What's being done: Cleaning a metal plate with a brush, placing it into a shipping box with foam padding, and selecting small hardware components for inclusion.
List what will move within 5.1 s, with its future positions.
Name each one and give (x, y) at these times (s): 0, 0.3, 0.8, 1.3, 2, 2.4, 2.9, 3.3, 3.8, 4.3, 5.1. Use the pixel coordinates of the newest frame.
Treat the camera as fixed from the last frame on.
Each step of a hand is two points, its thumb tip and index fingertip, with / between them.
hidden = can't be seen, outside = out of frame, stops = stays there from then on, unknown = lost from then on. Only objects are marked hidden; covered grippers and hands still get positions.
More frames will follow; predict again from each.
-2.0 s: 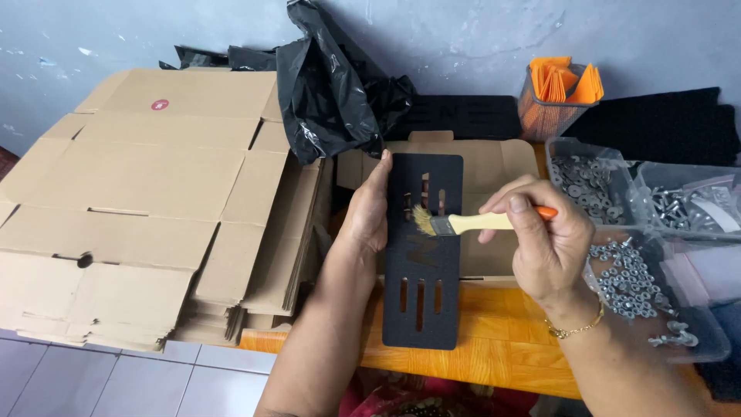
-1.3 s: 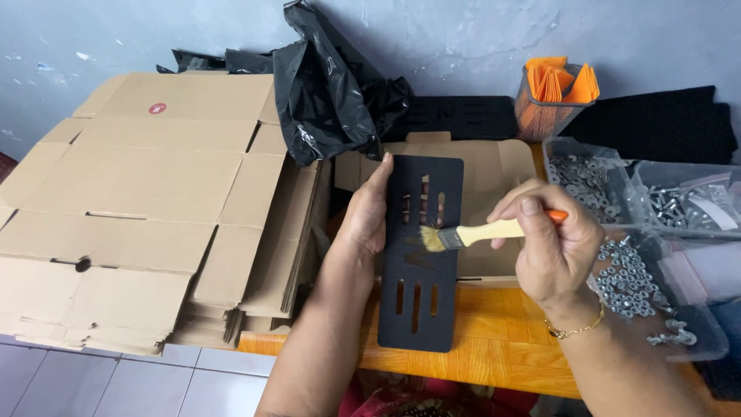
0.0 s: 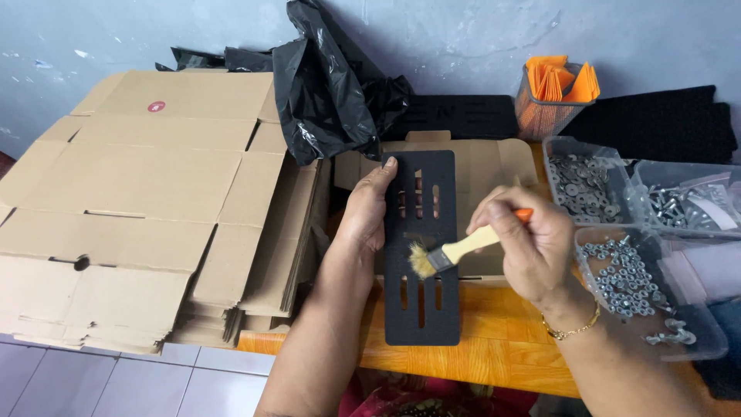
paintbrush with cream and orange handle: (470, 242) (472, 244) (458, 248) (449, 275) (480, 257) (500, 254) (511, 256) (509, 256) (507, 249) (517, 229) (505, 192)
right hand: (493, 203)/(480, 228) (492, 197)/(480, 225) (478, 198)/(471, 223) (442, 238)/(447, 260) (496, 205)/(488, 228) (491, 211)/(494, 236) (494, 205)/(501, 236) (489, 199)/(502, 233) (513, 184)/(508, 217) (543, 173)/(540, 190) (535, 173)/(523, 180)

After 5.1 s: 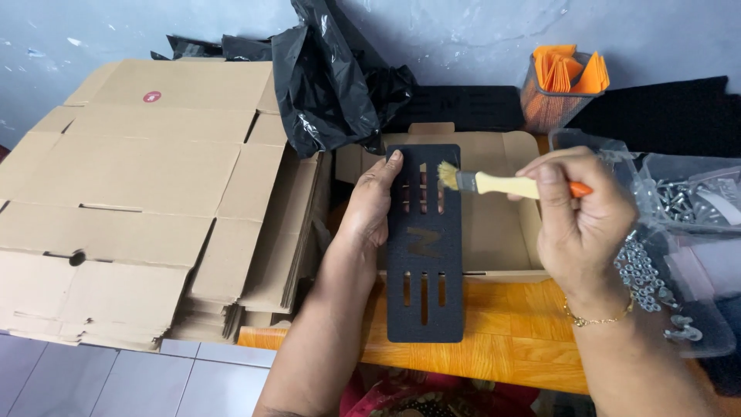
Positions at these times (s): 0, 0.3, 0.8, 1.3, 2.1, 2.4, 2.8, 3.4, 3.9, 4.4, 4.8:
paintbrush with cream and orange handle: (513, 185) (536, 193) (530, 196) (528, 202) (511, 232) (515, 197) (500, 192) (458, 200) (478, 182) (493, 209) (496, 257)
left hand: (402, 153)/(418, 157) (400, 151)/(417, 155) (405, 152)/(422, 162) (403, 151)/(415, 160) (403, 153)/(420, 157) (403, 153)/(416, 153) (404, 152)/(420, 162) (387, 153)/(397, 167) (399, 142)/(415, 164) (396, 147)/(408, 158) (388, 148)/(405, 156)
right hand: (546, 166)/(532, 173) (590, 163)/(567, 183) (581, 171)/(554, 187) (580, 174)/(552, 193) (535, 198)/(525, 214) (549, 174)/(536, 185) (547, 183)/(531, 191) (488, 208)/(475, 208) (518, 184)/(501, 188) (529, 179)/(506, 199) (494, 222)/(494, 240)

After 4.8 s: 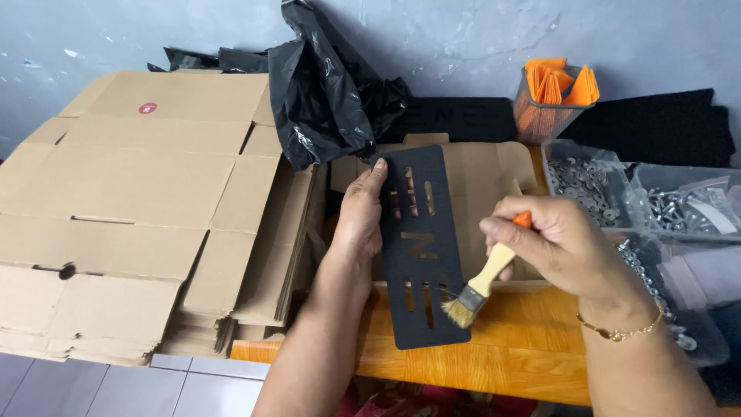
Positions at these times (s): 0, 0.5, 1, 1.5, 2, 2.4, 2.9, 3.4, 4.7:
black slotted metal plate with N cutout and tan back: (418, 246) (417, 247) (412, 249) (427, 252) (440, 238) (414, 247) (410, 247) (409, 240) (439, 241)
paintbrush with cream and orange handle: (491, 270) (544, 261) (530, 235) (507, 293) (489, 275) (485, 281) (540, 198) (453, 231) (573, 310)
left hand: (384, 161)/(400, 169) (376, 160)/(395, 168) (373, 161)/(385, 174) (383, 162)/(397, 176) (445, 191)/(413, 154) (435, 197)/(439, 189) (411, 182)/(447, 179) (384, 170)/(446, 168) (399, 203)/(391, 167)
right hand: (488, 235)/(488, 253) (578, 189)/(554, 221) (563, 172)/(550, 177) (461, 221)/(443, 220) (459, 211)/(467, 227) (449, 229)/(437, 218) (600, 176)/(587, 151) (474, 262)/(469, 239) (562, 308)/(550, 290)

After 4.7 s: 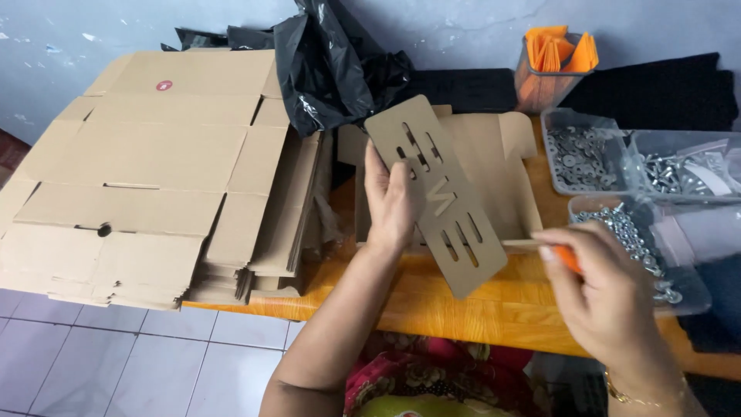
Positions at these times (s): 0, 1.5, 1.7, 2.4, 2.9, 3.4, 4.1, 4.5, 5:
black slotted metal plate with N cutout and tan back: (438, 197) (457, 240) (464, 269) (471, 284) (476, 285) (469, 284) stops
paintbrush with cream and orange handle: (559, 251) (588, 265) (591, 289) (573, 306) (529, 292) (597, 288) (448, 300) (603, 301) (529, 331)
left hand: (400, 162)/(393, 129) (367, 235)/(364, 236) (386, 275)/(376, 278) (403, 282)/(372, 272) (442, 313)/(435, 265) (424, 312)/(421, 276) (422, 312)/(421, 253) (423, 319)/(430, 270) (421, 317)/(430, 273)
right hand: (550, 250)/(539, 235) (552, 268)/(542, 240) (563, 289)/(547, 259) (542, 298)/(549, 262) (550, 288)/(531, 286) (609, 281)/(611, 285) (446, 313)/(443, 300) (619, 293)/(614, 305) (538, 341)/(531, 330)

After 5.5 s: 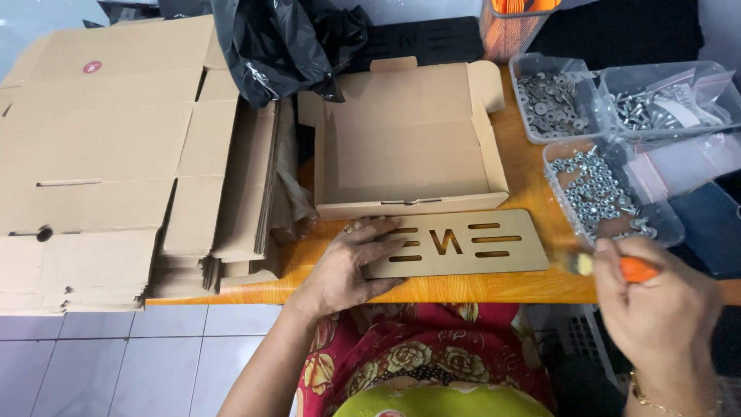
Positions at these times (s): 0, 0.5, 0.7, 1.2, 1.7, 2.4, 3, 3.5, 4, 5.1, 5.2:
black slotted metal plate with N cutout and tan back: (447, 243) (449, 237) (453, 242) (448, 256) (440, 252) stops
paintbrush with cream and orange handle: (602, 266) (633, 270) (649, 279) (619, 283) (552, 259) (578, 232) (485, 249) (449, 257) (503, 267) (526, 265) (533, 256)
left hand: (402, 283)/(404, 241) (399, 270)/(406, 245) (402, 260)/(406, 251) (403, 230)/(374, 218) (409, 245)/(408, 227) (410, 243)/(404, 225) (352, 225)/(398, 212) (357, 228)/(396, 210) (369, 234)/(396, 221) (425, 274)/(401, 221) (424, 276)/(400, 222)
right hand: (605, 245)/(611, 264) (653, 253)/(638, 253) (682, 273)/(659, 268) (643, 279)/(629, 279) (565, 248)/(563, 256) (585, 213)/(581, 229) (483, 236)/(476, 251) (453, 241)/(451, 254) (502, 280)/(507, 270) (518, 278)/(521, 267) (528, 272)/(532, 261)

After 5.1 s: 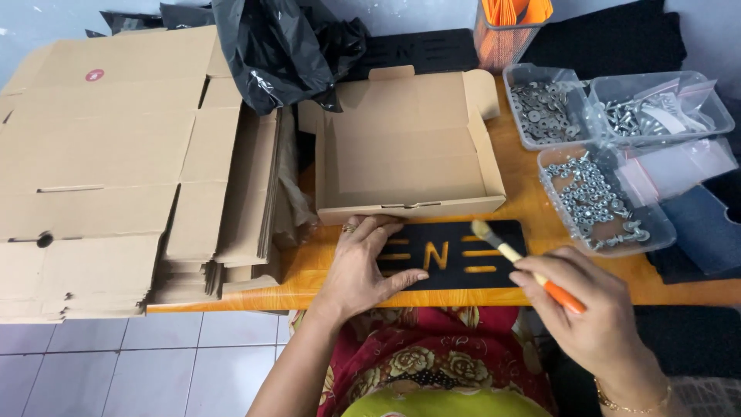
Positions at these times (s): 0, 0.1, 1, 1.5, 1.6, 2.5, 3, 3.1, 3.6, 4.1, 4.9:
black slotted metal plate with N cutout and tan back: (437, 255) (435, 254) (435, 265) (427, 243) (423, 214) (409, 174) (410, 177) (412, 176) (415, 185) (416, 193) (414, 194)
paintbrush with cream and orange handle: (524, 265) (531, 257) (530, 229) (532, 241) (533, 244) (533, 244) (533, 244) (533, 244) hidden hidden hidden
left hand: (426, 276)/(401, 225) (425, 278)/(400, 225) (419, 307)/(401, 230) (408, 293)/(383, 209) (406, 266)/(378, 180) (395, 211)/(377, 144) (392, 210)/(381, 146) (395, 207)/(382, 147) (404, 215)/(382, 161) (404, 208)/(384, 171) (396, 217)/(380, 173)
right hand: (517, 278)/(520, 267) (526, 273)/(530, 263) (535, 250)/(530, 226) (539, 211)/(525, 186) (536, 176)/(524, 155) (475, 154)/(479, 138) (465, 164)/(469, 151) (465, 163)/(468, 147) (462, 167)/(462, 155) (461, 175)/(462, 164) (460, 178)/(463, 163)

